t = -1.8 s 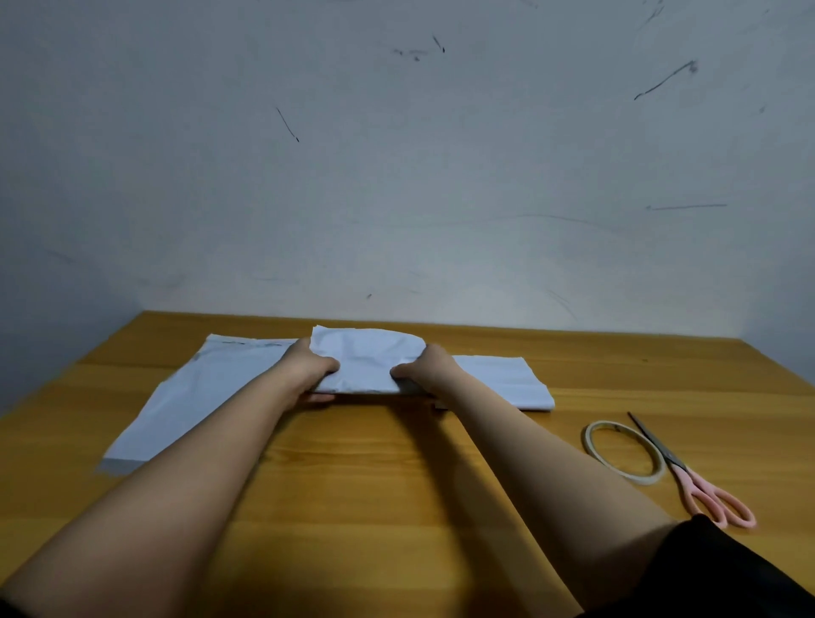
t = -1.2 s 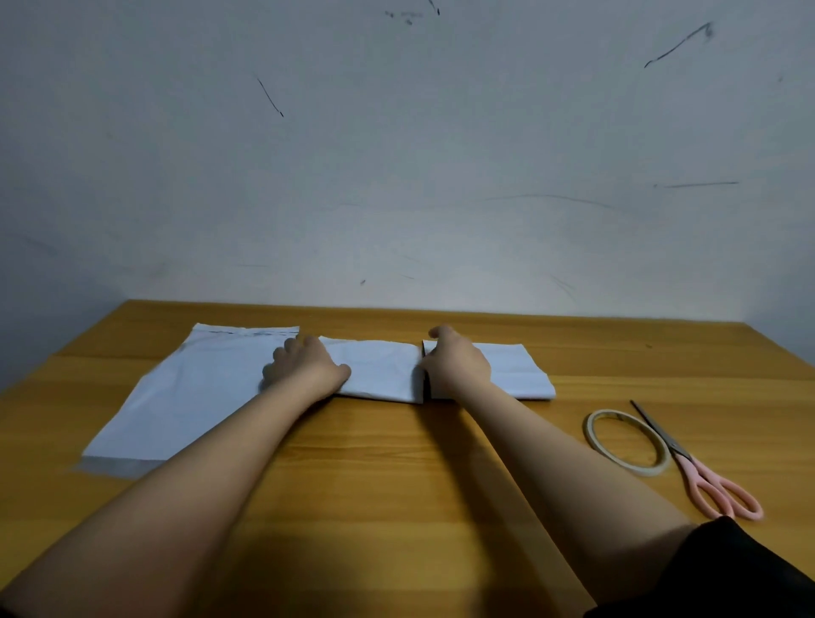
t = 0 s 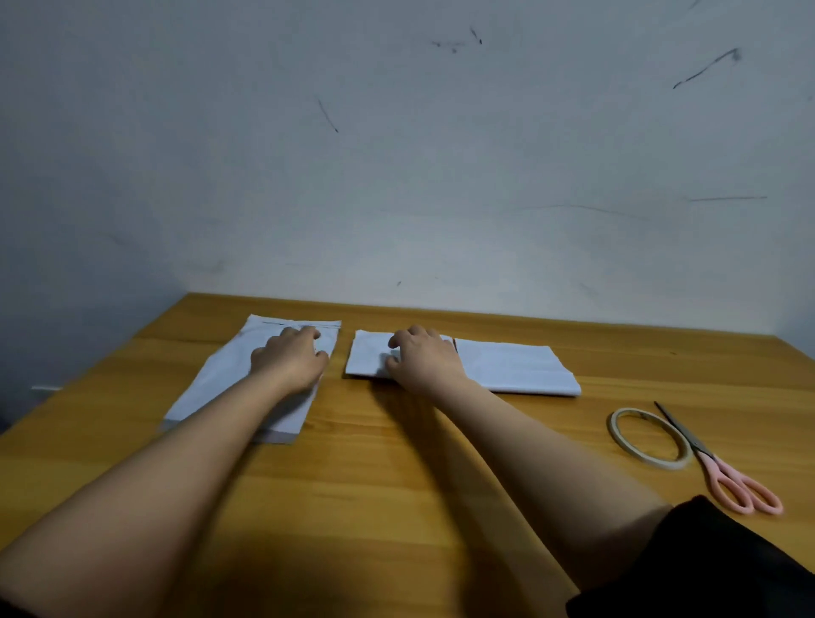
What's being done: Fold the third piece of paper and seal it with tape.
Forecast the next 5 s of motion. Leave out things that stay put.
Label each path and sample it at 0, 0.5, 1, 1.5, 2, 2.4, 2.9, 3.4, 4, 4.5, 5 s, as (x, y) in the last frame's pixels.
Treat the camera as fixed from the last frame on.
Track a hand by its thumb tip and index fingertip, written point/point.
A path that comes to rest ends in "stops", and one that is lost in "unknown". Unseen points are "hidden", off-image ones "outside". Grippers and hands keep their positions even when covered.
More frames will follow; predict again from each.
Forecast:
white paper with gray edge strip: (255, 376) (264, 377) (269, 377) (255, 368) (229, 389) (279, 428) (429, 479) (510, 551) (513, 549) (527, 564) (528, 568)
left hand: (322, 345)/(317, 327) (243, 371)/(225, 340) (218, 364)/(212, 347) (208, 374)/(213, 365) (178, 406)/(191, 397) (223, 405)/(235, 416) (386, 393)/(396, 382) (480, 457)/(483, 441) (451, 449)/(469, 439) outside/(533, 559) outside/(510, 598)
right hand: (391, 350)/(393, 337) (276, 389)/(299, 356) (302, 358)/(312, 347) (286, 374)/(296, 376) (285, 396)/(276, 382) (312, 374)/(307, 383) (457, 395)/(444, 375) (542, 476)/(526, 446) (545, 453)/(539, 427) outside/(512, 562) outside

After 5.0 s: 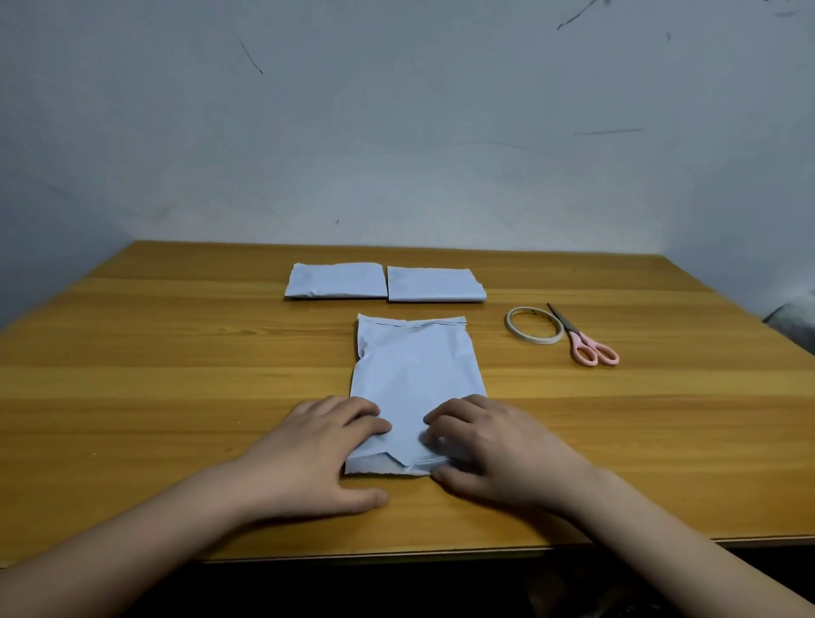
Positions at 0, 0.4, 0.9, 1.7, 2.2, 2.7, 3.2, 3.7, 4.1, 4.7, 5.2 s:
white paper with gray edge strip: (413, 392) (412, 385) (416, 341) (410, 358) (417, 367) (418, 367) (414, 366) (401, 362) (410, 367) stops
left hand: (393, 490)/(401, 415) (382, 453)/(399, 400) (367, 364)/(370, 351) (367, 346)/(363, 324) (372, 343)/(353, 306) (382, 338)/(368, 309) (425, 370)/(420, 335) (392, 348)/(387, 334) (381, 344)/(377, 325) (382, 348)/(376, 315) (362, 345)/(363, 337)
right hand: (429, 466)/(423, 437) (430, 462)/(439, 441) (460, 314)/(468, 298) (457, 346)/(471, 354) (467, 346)/(479, 361) (469, 349)/(481, 364) (422, 359)/(420, 333) (413, 350)/(410, 328) (410, 339)/(410, 322) (420, 337)/(430, 327) (430, 333)/(431, 320)

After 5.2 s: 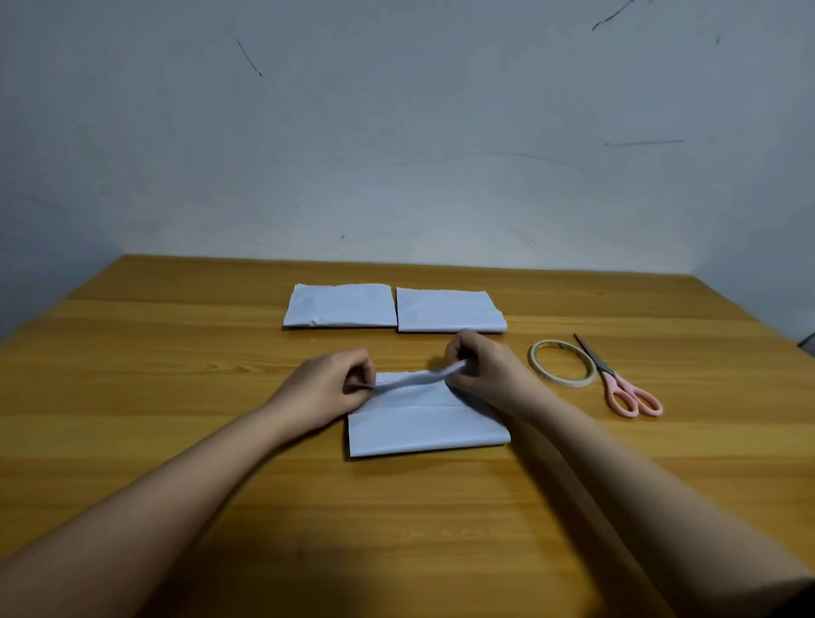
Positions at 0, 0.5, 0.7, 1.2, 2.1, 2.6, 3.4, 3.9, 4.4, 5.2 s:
left hand: (369, 391)/(370, 384) (346, 396)/(366, 402) (353, 395)/(372, 404) (364, 391)/(370, 366) (360, 390)/(358, 383) (377, 382)/(361, 397) (371, 373)/(374, 377) (380, 360)/(381, 353) (423, 343)/(422, 348) (532, 367)/(545, 349)
right hand: (447, 378)/(449, 364) (479, 396)/(467, 396) (473, 392)/(472, 397) (460, 396)/(459, 364) (475, 390)/(472, 382) (464, 375)/(463, 395) (441, 372)/(438, 372) (448, 359)/(453, 360) (479, 346)/(478, 355) (565, 377)/(566, 369)

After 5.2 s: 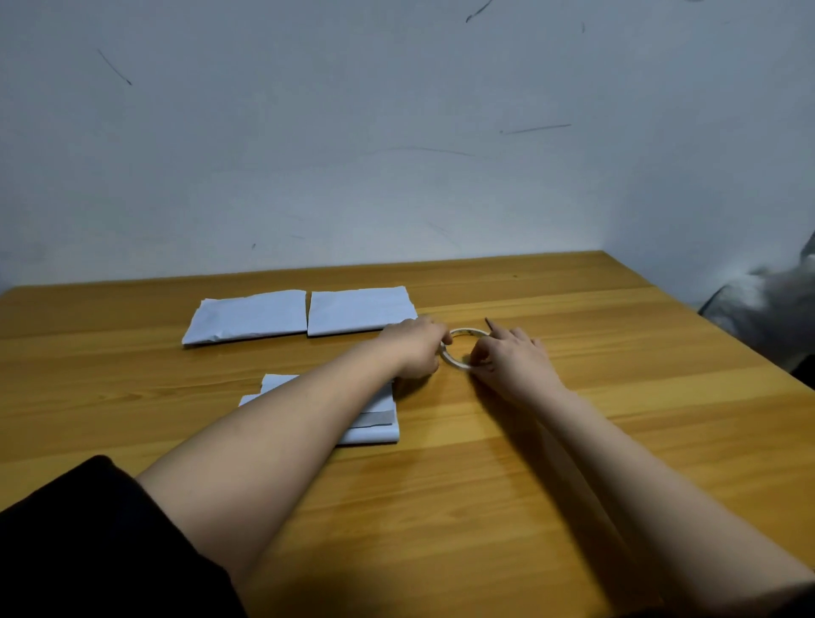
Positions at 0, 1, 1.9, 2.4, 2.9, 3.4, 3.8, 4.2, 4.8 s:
thin roll of white tape: (467, 349) (371, 289) (357, 312) (361, 311) (338, 355) hidden hidden hidden hidden
left hand: (435, 355)/(449, 336) (388, 283)/(394, 282) (327, 275)/(337, 271) (324, 278)/(328, 279) (278, 344)/(274, 351) (249, 413)/(238, 428) (252, 425)/(236, 442) (250, 430)/(233, 430) (254, 434)/(239, 439)
right hand: (468, 360)/(471, 353) (360, 318)/(377, 241) (335, 341)/(355, 257) (355, 317)/(357, 282) (323, 352)/(314, 357) (282, 400)/(273, 410) (288, 412)/(271, 418) stops

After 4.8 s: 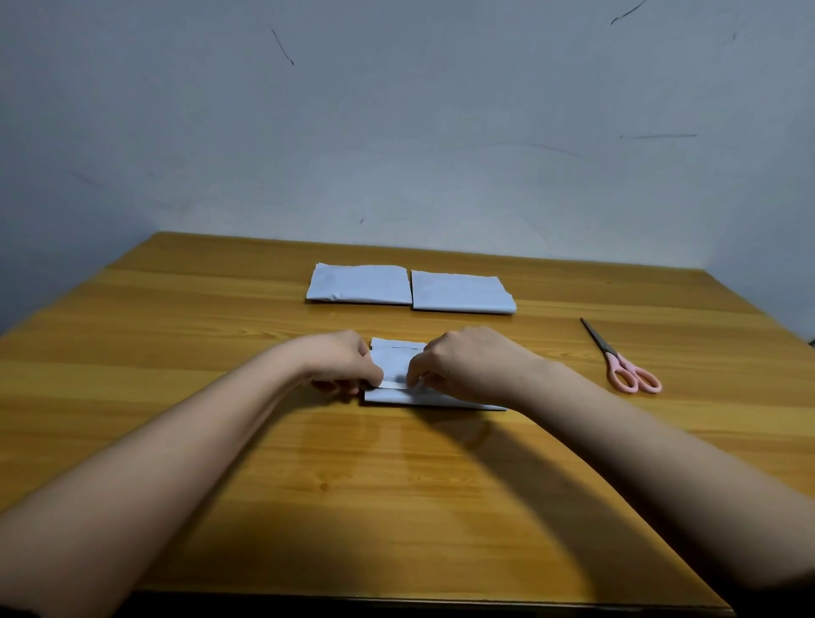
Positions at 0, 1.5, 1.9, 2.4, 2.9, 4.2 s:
thin roll of white tape: hidden hidden hidden (482, 380) (511, 370) (511, 378)
left hand: (378, 383)/(367, 384) (385, 383)/(366, 375) (371, 382)/(363, 363) (370, 383)/(364, 361) (369, 382)/(364, 359) (411, 428)/(408, 389)
right hand: (419, 367)/(398, 369) (415, 369)/(399, 370) (414, 372)/(399, 372) (442, 373)/(448, 370) (459, 372)/(463, 371) (452, 377)/(466, 380)

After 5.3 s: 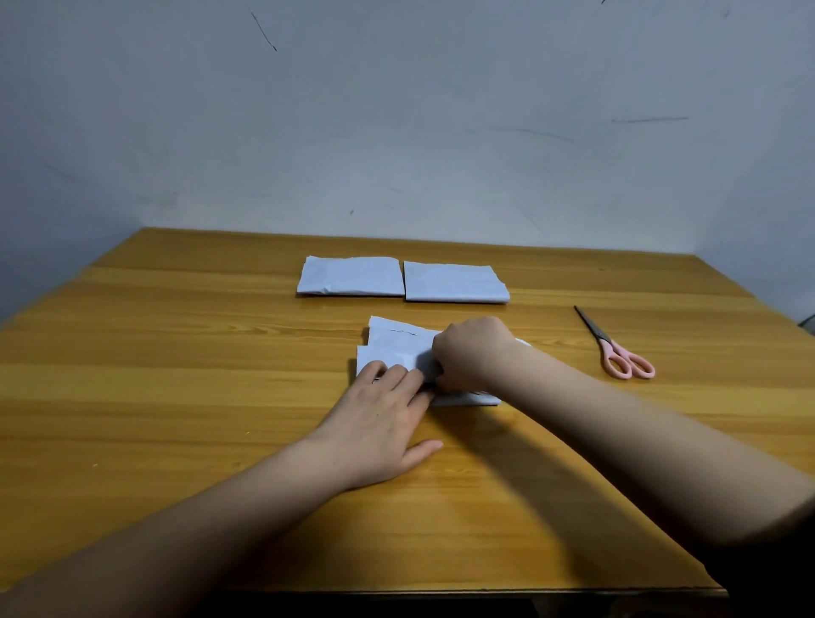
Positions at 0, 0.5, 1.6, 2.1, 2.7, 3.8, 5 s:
thin roll of white tape: hidden (512, 366) (520, 381) (513, 386) (527, 374) (511, 361) (523, 358)
pink-handled scissors: (613, 348) (613, 348) (613, 348) (613, 348) (613, 348) (613, 348) (635, 349)
left hand: (440, 438)/(420, 396) (460, 438)/(424, 402) (471, 431)/(453, 383) (475, 429)/(471, 379) (478, 416)/(472, 382) (493, 357)/(493, 355) (496, 360)/(493, 355)
right hand: (433, 365)/(442, 354) (462, 355)/(462, 352) (471, 373)/(473, 361) (467, 377)/(467, 357) (488, 354)/(484, 352) (491, 345)/(486, 326) (614, 360)/(614, 375)

